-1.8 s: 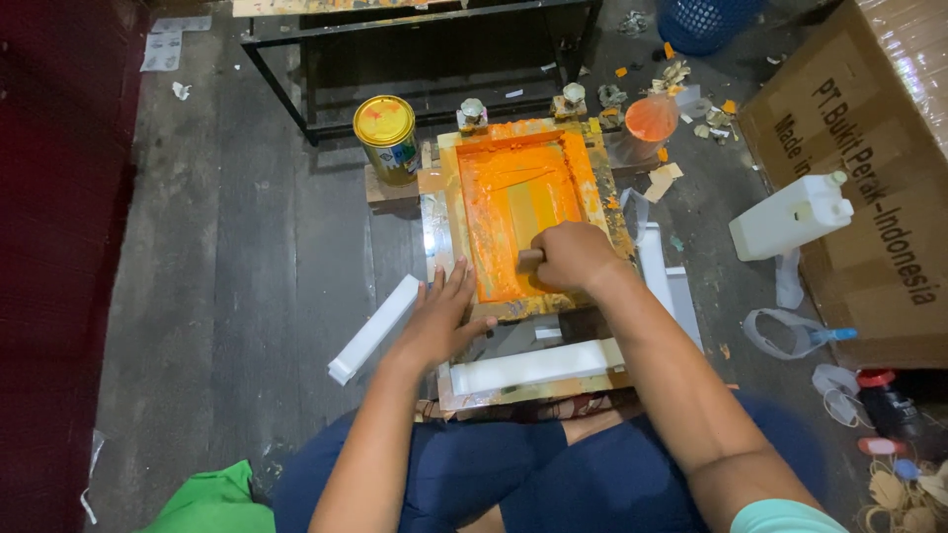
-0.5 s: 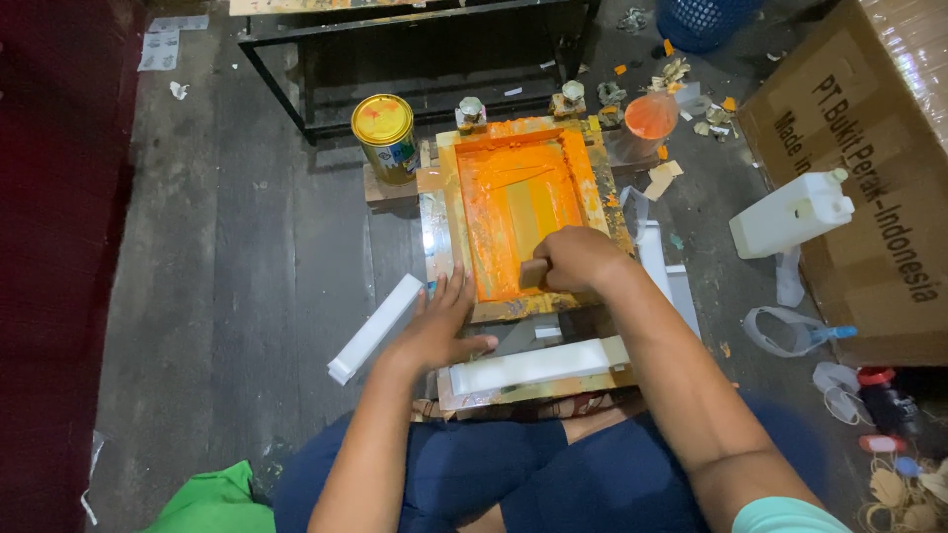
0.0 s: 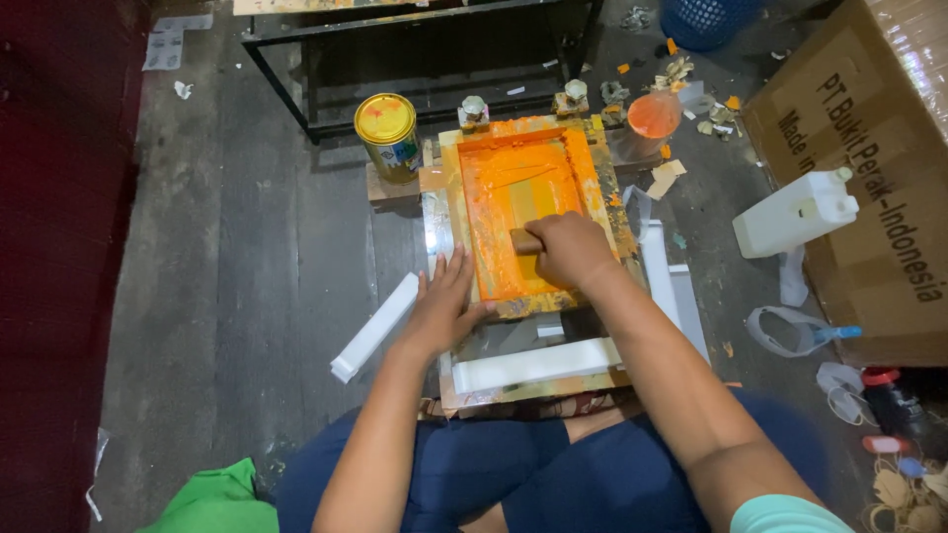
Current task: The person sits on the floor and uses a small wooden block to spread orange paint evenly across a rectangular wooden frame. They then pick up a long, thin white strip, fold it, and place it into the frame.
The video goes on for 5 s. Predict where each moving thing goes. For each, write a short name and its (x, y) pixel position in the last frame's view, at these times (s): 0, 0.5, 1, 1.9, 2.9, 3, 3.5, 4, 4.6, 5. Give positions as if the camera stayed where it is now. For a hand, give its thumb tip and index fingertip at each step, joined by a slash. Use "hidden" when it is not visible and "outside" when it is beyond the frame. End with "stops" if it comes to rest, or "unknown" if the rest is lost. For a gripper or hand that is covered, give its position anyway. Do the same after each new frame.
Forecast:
small wooden squeegee block: (535, 241) (540, 289) (533, 238) (538, 261) (542, 279) (540, 273) (534, 248) (541, 283) (534, 247) (537, 280)
left hand: (499, 305)/(470, 254) (499, 348)/(474, 286) (499, 303)/(470, 257) (502, 320)/(471, 266) (506, 341)/(476, 277) (507, 331)/(474, 272) (502, 314)/(469, 261) (499, 342)/(472, 278) (493, 302)/(464, 253) (496, 338)/(467, 274)
right hand: (545, 249)/(530, 239) (560, 295)/(539, 284) (543, 246)/(531, 235) (555, 264)/(539, 267) (559, 289)/(536, 281) (554, 283)/(535, 278) (549, 260)/(531, 247) (559, 291)/(540, 284) (546, 259)/(526, 234) (560, 295)/(536, 275)

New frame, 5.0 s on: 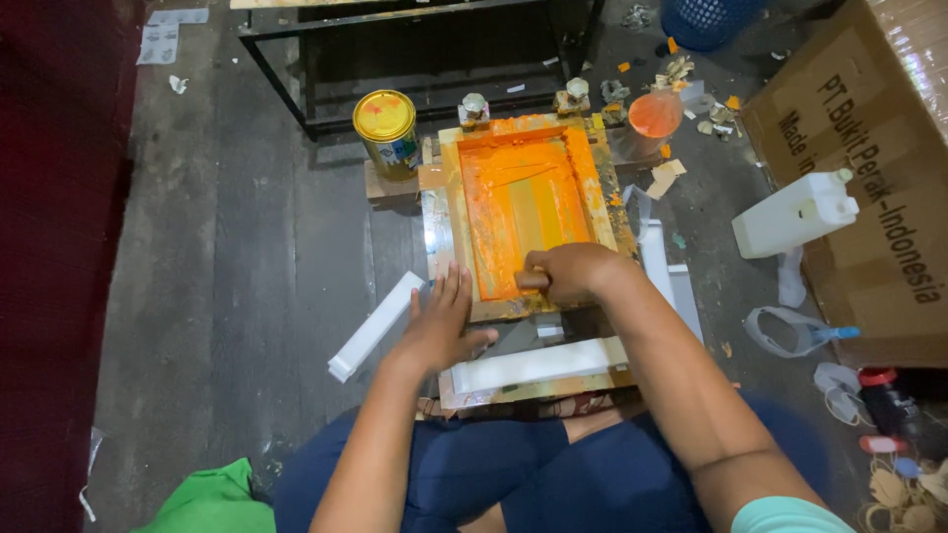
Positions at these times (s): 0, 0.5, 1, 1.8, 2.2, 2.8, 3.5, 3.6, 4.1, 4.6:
small wooden squeegee block: (538, 280) (538, 243) (539, 250) (531, 228) (534, 268) (544, 249) (538, 296) (539, 295) (535, 231) (540, 294)
left hand: (496, 338)/(468, 273) (497, 305)/(466, 255) (499, 314)/(469, 263) (495, 286)/(468, 245) (500, 309)/(472, 265) (497, 302)/(474, 258) (498, 314)/(472, 272) (496, 311)/(471, 270) (494, 288)/(468, 248) (502, 324)/(473, 275)
right hand: (561, 295)/(536, 274) (555, 254)/(534, 236) (551, 267)/(534, 246) (539, 240)/(525, 228) (544, 286)/(524, 255) (556, 253)/(532, 241) (547, 304)/(525, 285) (549, 306)/(535, 295) (548, 240)/(526, 225) (555, 298)/(533, 291)

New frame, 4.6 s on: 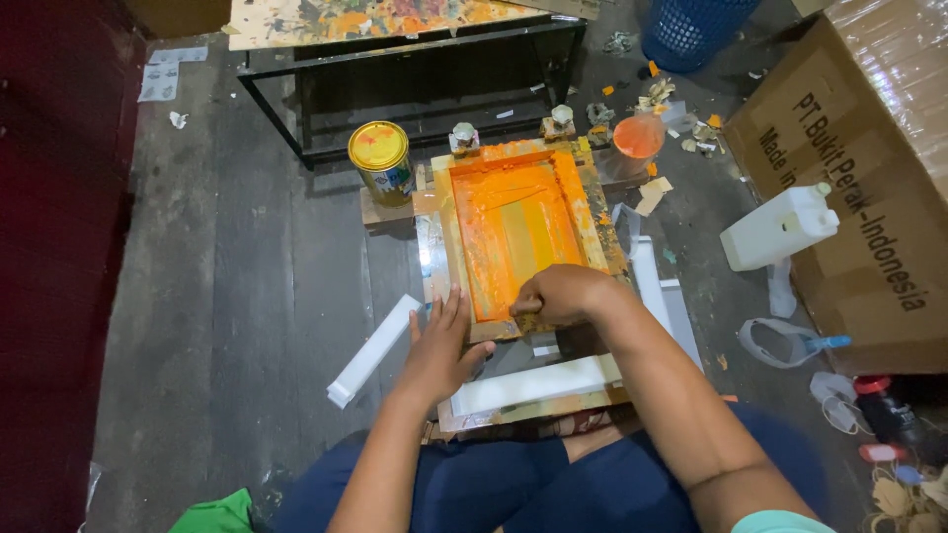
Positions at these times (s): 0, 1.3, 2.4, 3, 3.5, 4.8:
small wooden squeegee block: (532, 312) (522, 292) (530, 301) (525, 271) (533, 306) (525, 259)
left hand: (495, 343)/(466, 296) (490, 322)/(463, 281) (492, 330)/(463, 286) (487, 317)/(457, 275) (492, 333)/(460, 285) (487, 316)/(458, 274)
right hand: (547, 316)/(525, 310) (541, 284)/(527, 295) (548, 306)/(533, 303) (534, 285)/(519, 258) (549, 310)/(529, 299) (537, 269)/(516, 248)

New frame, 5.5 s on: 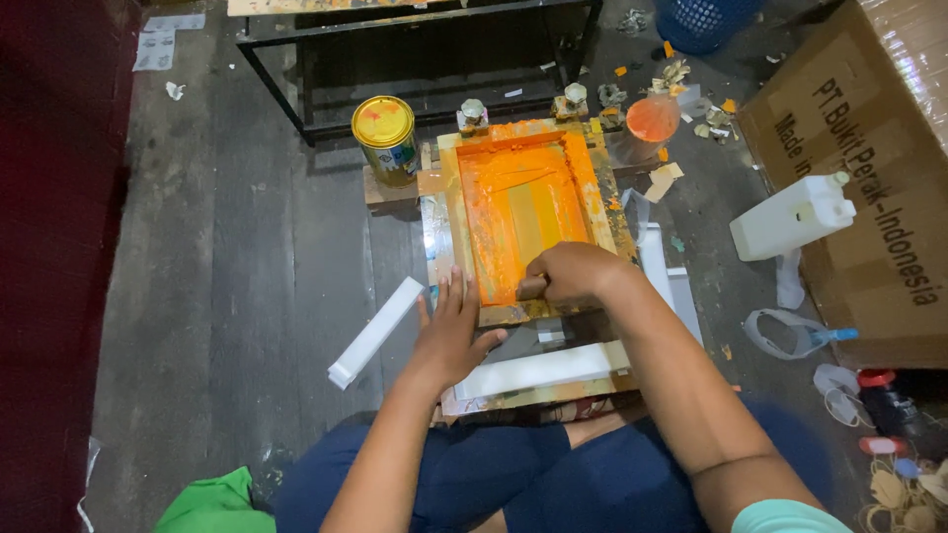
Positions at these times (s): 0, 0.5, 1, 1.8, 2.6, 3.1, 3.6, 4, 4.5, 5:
small wooden squeegee block: (539, 287) (531, 258) (592, 304) (606, 277) (610, 273) (618, 256) (625, 239) stops
wooden screen frame with orange paint: (526, 221) (526, 221) (526, 221) (529, 220) (534, 208) (534, 199) stops
left hand: (507, 329)/(473, 277) (502, 314)/(469, 264) (493, 341)/(465, 276) (492, 334)/(472, 270) (502, 315)/(457, 251) (447, 282)/(433, 256) (438, 281)/(443, 259) (524, 339)/(524, 319) (556, 374)/(541, 328) (562, 383)/(547, 334)
right hand: (557, 291)/(535, 287) (540, 269)/(520, 244) (610, 318)/(591, 296) (625, 289)/(603, 266) (621, 308)/(611, 270) (624, 285)/(626, 257) (630, 273)/(628, 239) stops

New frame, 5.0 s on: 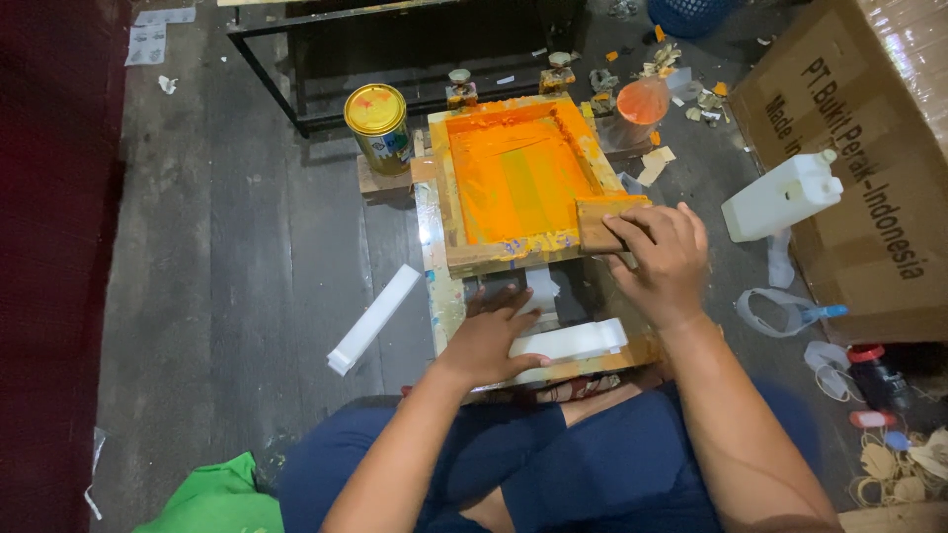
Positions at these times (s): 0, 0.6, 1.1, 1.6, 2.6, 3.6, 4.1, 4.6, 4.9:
small wooden squeegee block: (610, 224) (611, 225) (611, 225) (610, 231) (594, 257) (584, 267) (585, 263) (615, 262) (615, 262)
wooden screen frame with orange paint: (521, 181) (522, 181) (521, 180) (521, 183) (524, 196) stops
thin translucent white strip: (541, 283) (541, 283) (541, 283) (534, 288) (522, 304) (498, 298) (499, 287) (521, 299) (523, 278)
left hand: (553, 362)/(539, 316) (559, 381)/(551, 333) (561, 374)/(548, 325) (534, 333)/(543, 332) (481, 302)/(478, 254) (469, 300)/(469, 261) (448, 302)/(437, 278) (447, 307)/(435, 282) (456, 296)/(451, 269)
right hand: (619, 255)/(613, 225) (618, 256)/(612, 223) (616, 254)/(612, 224) (614, 256)/(608, 227) (599, 288)/(581, 241) (581, 298)/(563, 251) (548, 307)/(560, 261) (472, 351)/(491, 352) (494, 298)/(499, 310)

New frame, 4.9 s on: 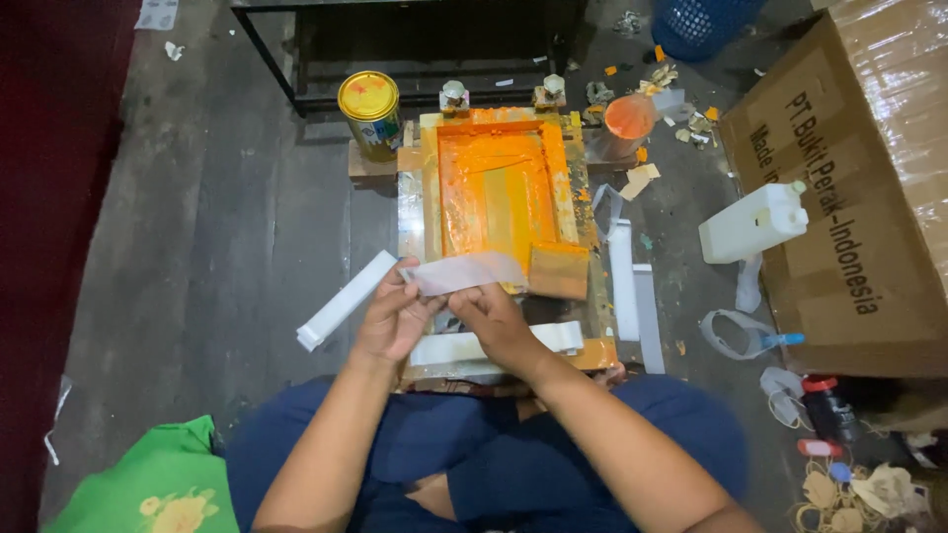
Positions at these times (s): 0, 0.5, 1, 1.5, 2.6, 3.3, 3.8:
thin translucent white strip: (465, 272) (495, 284) (501, 289) (499, 283) (445, 275) (439, 273) (441, 268)
left hand: (417, 289)/(414, 263) (445, 301)/(438, 301) (450, 307)/(440, 313) (427, 298)/(419, 308) (379, 289)/(378, 297) (369, 290)/(367, 296) (365, 278)/(378, 265)
right hand: (448, 293)/(453, 304) (446, 284)/(447, 295) (456, 294)/(450, 291) (471, 280)/(462, 271) (518, 251)/(502, 238) (518, 251)/(509, 239) (519, 251)/(514, 241)

